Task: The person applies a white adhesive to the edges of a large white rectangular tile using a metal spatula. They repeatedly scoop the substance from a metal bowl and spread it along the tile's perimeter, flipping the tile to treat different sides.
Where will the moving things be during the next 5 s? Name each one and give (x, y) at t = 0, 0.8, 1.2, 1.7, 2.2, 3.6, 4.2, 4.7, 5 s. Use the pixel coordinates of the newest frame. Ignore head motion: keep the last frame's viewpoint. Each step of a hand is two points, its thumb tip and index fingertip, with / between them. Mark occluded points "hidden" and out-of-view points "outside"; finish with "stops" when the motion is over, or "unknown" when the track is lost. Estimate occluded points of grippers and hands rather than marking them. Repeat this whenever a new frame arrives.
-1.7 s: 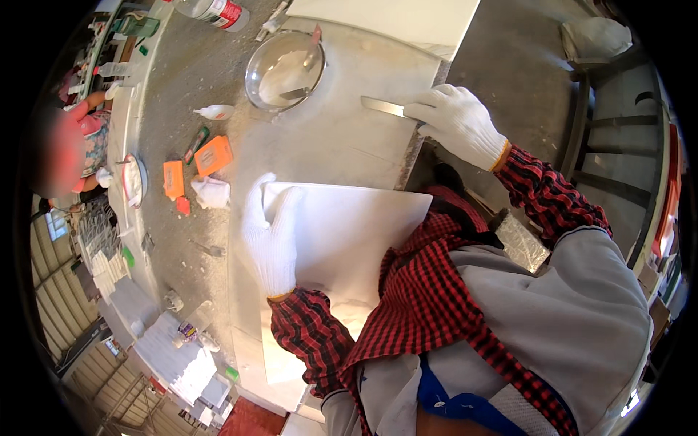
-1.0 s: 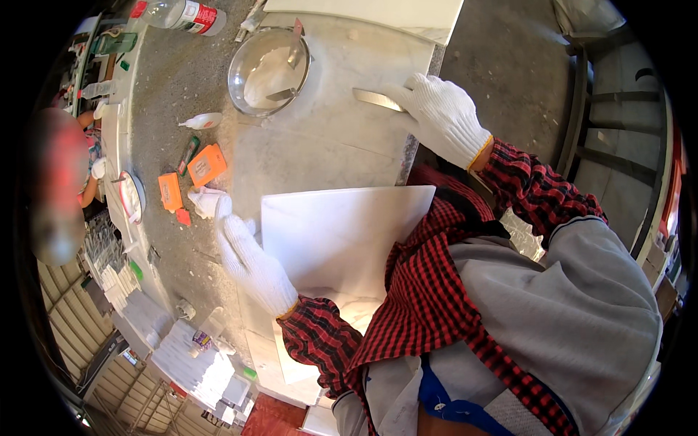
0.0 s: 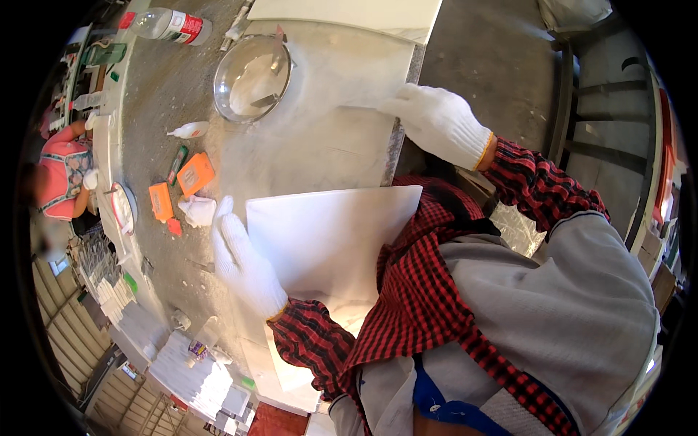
large white rectangular tile: (325, 278) (323, 280) (324, 285) (325, 282) (318, 281) (303, 290) (305, 291) (311, 291) (305, 292)
flat steel scraper blade: (369, 106) (324, 181) (269, 197) (269, 194) (246, 199) (261, 213) (264, 214) (275, 215) (246, 185)
left hand: (229, 219)/(227, 202) (270, 240)/(265, 254) (271, 242)/(262, 257) (272, 241)/(264, 255) (277, 236)/(267, 257) (282, 246)/(244, 235) (282, 246)/(246, 235) (286, 247)/(249, 236) (282, 247)/(240, 236)
right hand: (406, 119)/(384, 107) (348, 183)/(334, 179) (293, 204)/(280, 209) (287, 198)/(275, 202) (268, 200)/(268, 213) (265, 177)/(261, 180) (265, 181)/(263, 183) (267, 176)/(263, 193) (253, 153)/(244, 173)

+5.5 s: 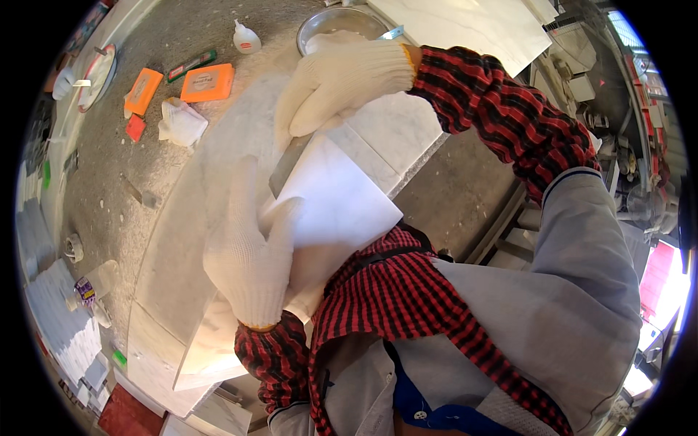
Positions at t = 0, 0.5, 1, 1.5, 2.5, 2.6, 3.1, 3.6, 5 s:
flat steel scraper blade: (292, 155) (272, 131) (281, 167) (231, 135) (281, 132) (284, 134) (301, 63) (431, 180) (455, 171)
flat steel scraper blade: (347, 66) (347, 66) (347, 66) (347, 66) (347, 66) (347, 66) (347, 66) (347, 66) (359, 58)
left hand: (291, 205)/(247, 163) (292, 206)/(252, 172) (290, 208)/(252, 167) (293, 213)/(253, 177) (291, 214)/(250, 176) (290, 214)/(250, 177) (285, 204)/(249, 176) (275, 173)/(235, 154) (248, 114)/(256, 108)
right hand: (303, 130)/(293, 142) (323, 120)/(313, 133) (302, 139)/(290, 152) (313, 126)/(304, 145) (298, 142)/(285, 155) (300, 146)/(285, 161) (326, 62)/(303, 68) (406, 159)/(388, 157) (373, 68)/(368, 53)

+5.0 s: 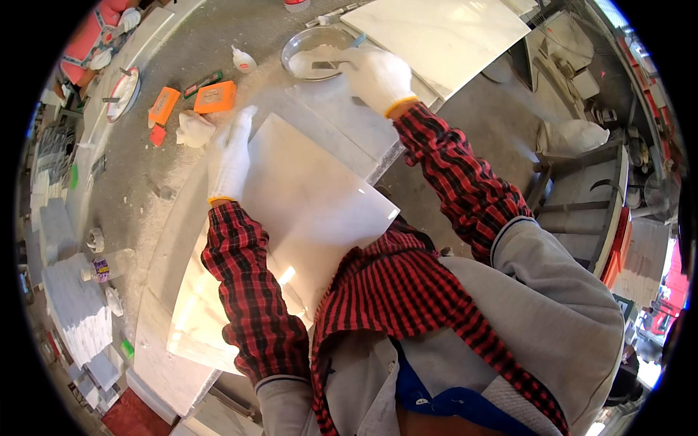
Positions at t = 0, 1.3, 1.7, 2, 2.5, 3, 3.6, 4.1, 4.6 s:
flat steel scraper blade: (330, 65) (302, 150) (297, 145) (290, 139) (290, 136) (294, 141) (290, 132) (286, 123) (289, 124)
right hand: (344, 72)/(339, 62) (308, 179)/(317, 134) (297, 170)/(304, 135) (292, 153)/(293, 137) (292, 156)/(296, 134) (292, 154)/(293, 138) (288, 162)/(300, 119) (287, 156)/(299, 114) (288, 152)/(296, 111)

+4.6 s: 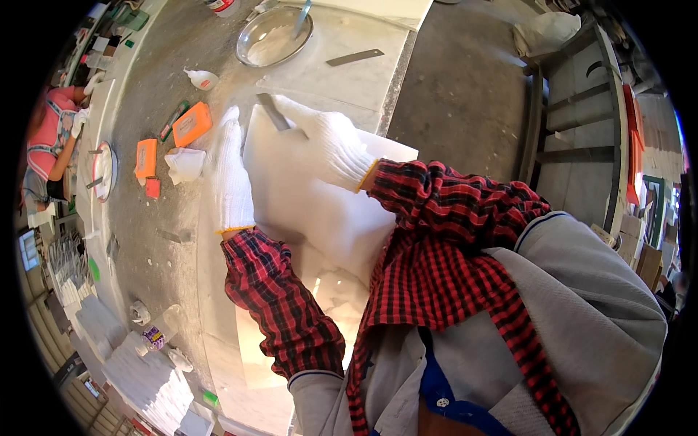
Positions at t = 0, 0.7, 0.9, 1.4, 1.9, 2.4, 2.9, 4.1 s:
flat steel scraper blade: (274, 112) (277, 112) (265, 116) (276, 116) (305, 106) (309, 114) (272, 114) (241, 115)
left hand: (229, 123)/(233, 112) (233, 118)/(228, 111) (232, 119)/(227, 111) (226, 123)/(233, 115) (253, 120)/(236, 115) (244, 121)/(235, 121) (209, 148)/(207, 131) (211, 170)/(193, 167)
right hand: (285, 139)/(276, 97) (286, 140)/(275, 101) (281, 143)/(269, 103) (289, 148)/(268, 110) (322, 126)/(307, 97) (326, 112)/(307, 117) (286, 106)/(271, 123) (263, 88)/(259, 99)

